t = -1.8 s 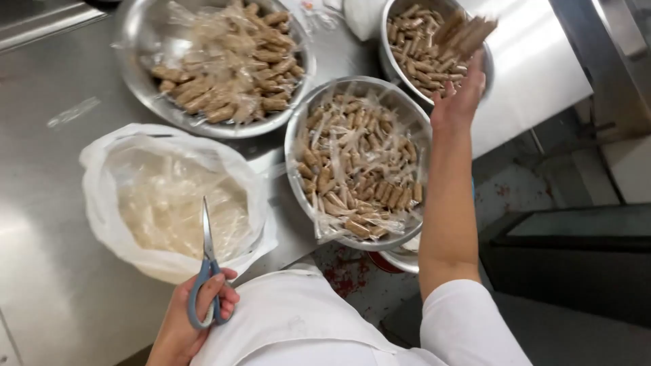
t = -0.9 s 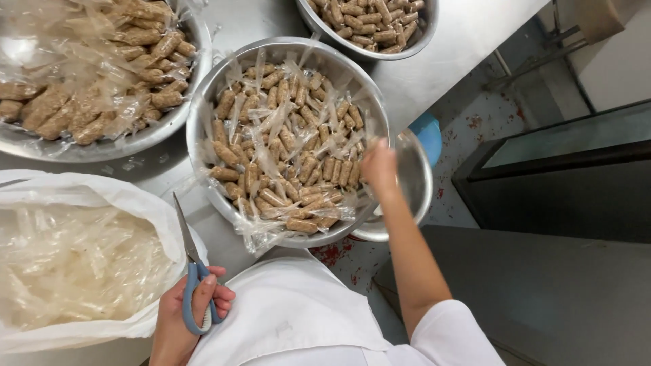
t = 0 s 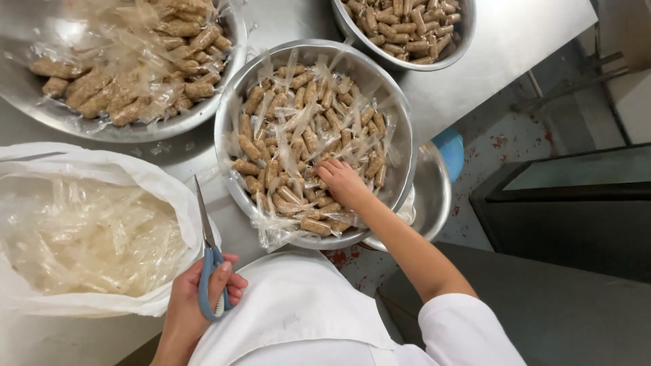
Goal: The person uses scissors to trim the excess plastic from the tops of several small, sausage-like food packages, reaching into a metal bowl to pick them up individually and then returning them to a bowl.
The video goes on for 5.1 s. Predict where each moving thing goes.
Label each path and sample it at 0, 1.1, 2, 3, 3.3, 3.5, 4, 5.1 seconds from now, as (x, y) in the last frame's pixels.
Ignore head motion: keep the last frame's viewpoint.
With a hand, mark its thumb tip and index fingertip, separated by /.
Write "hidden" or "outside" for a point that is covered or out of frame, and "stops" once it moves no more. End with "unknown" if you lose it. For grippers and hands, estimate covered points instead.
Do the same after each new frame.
blue-handled scissors: (211, 252) (210, 258) (218, 254) (204, 279) (146, 299) (119, 315) (106, 320) (88, 329)
bunch of wrapped sausage-like packages: (328, 171) (374, 158) (337, 181) (280, 165) (180, 202) (150, 222) (134, 230) (133, 233)
left hand: (228, 262)/(238, 262) (225, 267)/(235, 266) (236, 263)/(242, 264) (216, 302)/(209, 307) (162, 328)/(156, 320) (138, 338)/(137, 343) (125, 343)/(121, 355) (101, 357)/(117, 353)
right hand: (334, 180)/(315, 170) (373, 165)/(383, 171) (345, 186)/(332, 195) (269, 186)/(274, 171) (188, 225)/(166, 192) (165, 238)/(147, 220) (151, 246)/(133, 224) (157, 240)/(134, 227)

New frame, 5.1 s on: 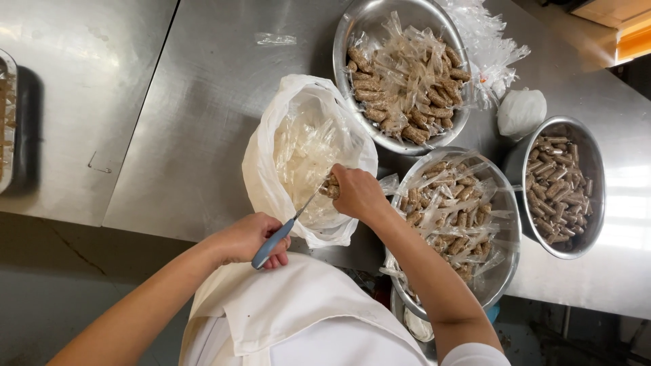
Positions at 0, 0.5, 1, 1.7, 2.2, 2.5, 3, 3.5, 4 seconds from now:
blue-handled scissors: (291, 223) (322, 235) (335, 229) (327, 220) (327, 225) (323, 217) (321, 221) (316, 218) (372, 230)
bunch of wrapped sausage-like packages: (333, 186) (383, 145) (387, 153) (382, 160) (387, 164) (380, 168) (373, 176) hidden hidden
left hand: (288, 248)/(287, 252) (325, 259)/(332, 269) (344, 246)/(343, 259) (335, 241)/(333, 247) (332, 250)/(330, 250) (328, 238)/(326, 243) (326, 238)/(325, 248) (322, 236)/(321, 242) (377, 245)/(373, 250)
right hand: (343, 203)/(335, 182) (380, 140)/(382, 129) (393, 145)/(392, 138) (386, 151)/(385, 149) (391, 156)/(392, 153) (380, 161)/(383, 160) (373, 171)/(375, 164) (525, 226)/(523, 226) (453, 244)/(465, 236)

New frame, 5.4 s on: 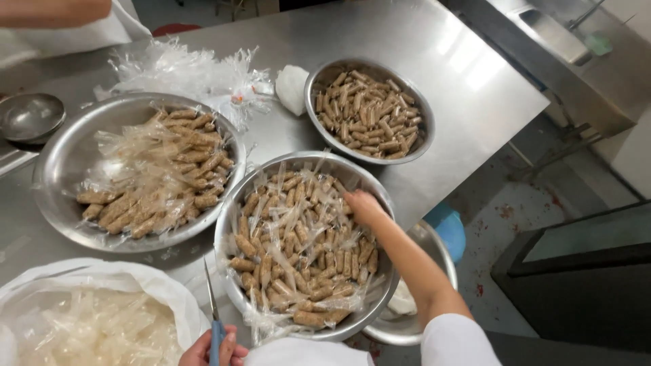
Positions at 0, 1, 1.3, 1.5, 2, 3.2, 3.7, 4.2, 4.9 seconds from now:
blue-handled scissors: (217, 325) (224, 323) (211, 330) (208, 318) outside outside outside outside outside
bunch of wrapped sausage-like packages: (351, 199) (327, 252) (368, 250) (361, 242) (219, 265) (129, 334) (130, 349) (128, 357) (129, 364)
left hand: (233, 331)/(237, 333) (240, 333)/(242, 330) (229, 340)/(231, 333) (222, 328)/(227, 324) outside outside outside outside outside
right hand: (356, 216)/(348, 201) (320, 259)/(328, 240) (366, 261)/(373, 252) (352, 252)/(366, 244) (201, 294)/(209, 270) (134, 363)/(124, 341) outside/(120, 352) outside/(119, 355) outside

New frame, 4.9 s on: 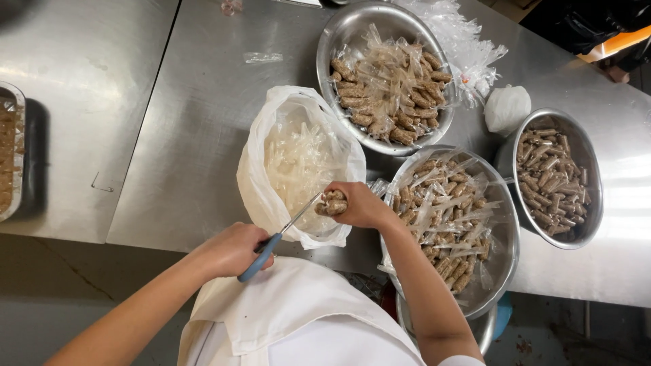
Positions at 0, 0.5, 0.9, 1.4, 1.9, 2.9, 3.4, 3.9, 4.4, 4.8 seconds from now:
blue-handled scissors: (276, 238) (306, 235) (335, 235) (322, 225) (317, 228) (314, 226) (314, 230) (292, 230) (295, 127) (393, 239)
bunch of wrapped sausage-like packages: (332, 202) (375, 158) (380, 160) (374, 167) (380, 169) (376, 173) (366, 179) (364, 190) hidden hidden
left hand: (269, 261)/(262, 262) (311, 261)/(316, 264) (338, 254)/(340, 269) (331, 239)/(331, 251) (325, 248)/(320, 256) (322, 247)/(320, 257) (321, 252)/(320, 261) (299, 243)/(297, 258) (297, 162)/(313, 158) (397, 256)/(396, 262)
right hand: (333, 221)/(323, 198) (373, 157)/(371, 146) (382, 152)/(379, 144) (377, 157)/(373, 153) (386, 157)/(377, 157) (376, 164)/(375, 162) (365, 166)/(366, 167) (352, 187)/(366, 185) (526, 236)/(525, 235) (434, 267)/(436, 274)

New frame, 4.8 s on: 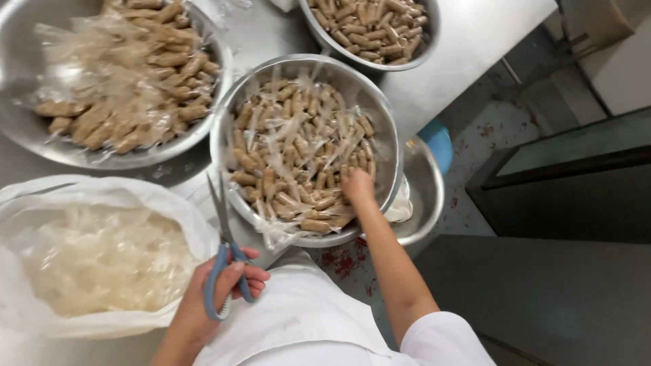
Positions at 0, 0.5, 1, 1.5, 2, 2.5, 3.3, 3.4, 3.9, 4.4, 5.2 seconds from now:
blue-handled scissors: (227, 246) (253, 235) (237, 219) (240, 206) (231, 208) (239, 210) (232, 213) (239, 214) (214, 241) (176, 307) (133, 341)
bunch of wrapped sausage-like packages: hidden (347, 163) (356, 125) (360, 132) (351, 118) (364, 114) (382, 116) (359, 142) (341, 151) (244, 177) (156, 244)
left hand: (240, 261)/(255, 256) (271, 244)/(279, 245) (255, 223)/(261, 226) (257, 216)/(262, 218) (251, 215)/(254, 216) (258, 218)/(260, 219) (250, 222)/(255, 219) (257, 222)/(260, 218) (232, 253)/(235, 243) (188, 334)/(176, 346) outside
right hand: (345, 178)/(353, 179) (348, 185)/(356, 150) (357, 135)/(364, 123) (357, 137)/(361, 138) (346, 127)/(350, 128) (358, 124)/(357, 109) (372, 128)/(381, 116) (352, 155)/(359, 135) (330, 159)/(342, 144) (240, 199)/(230, 176) (173, 268)/(155, 250)

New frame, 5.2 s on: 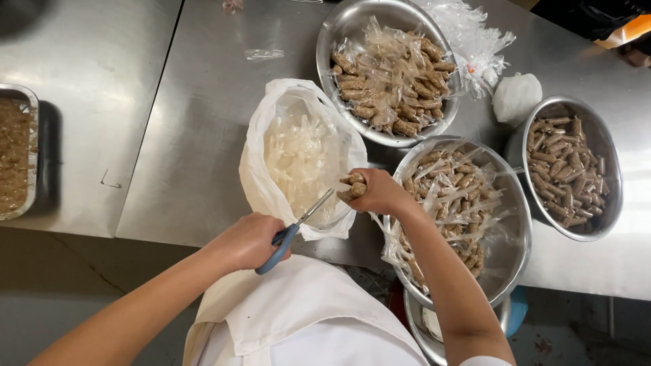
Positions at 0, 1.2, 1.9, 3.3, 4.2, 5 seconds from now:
blue-handled scissors: (294, 228) (295, 222) (309, 226) (330, 218) stops
bunch of wrapped sausage-like packages: (353, 187) (341, 188) (368, 156) (373, 163) (373, 167) (373, 168)
left hand: (289, 252)/(275, 254) (295, 249)/(291, 250) (312, 252)/(314, 257) (337, 234)/(337, 247) stops
right hand: (350, 210)/(343, 189) (346, 203)/(341, 190) (358, 147)/(362, 149) (370, 155)/(367, 145) (368, 160)/(369, 150) (368, 161)/(369, 156)

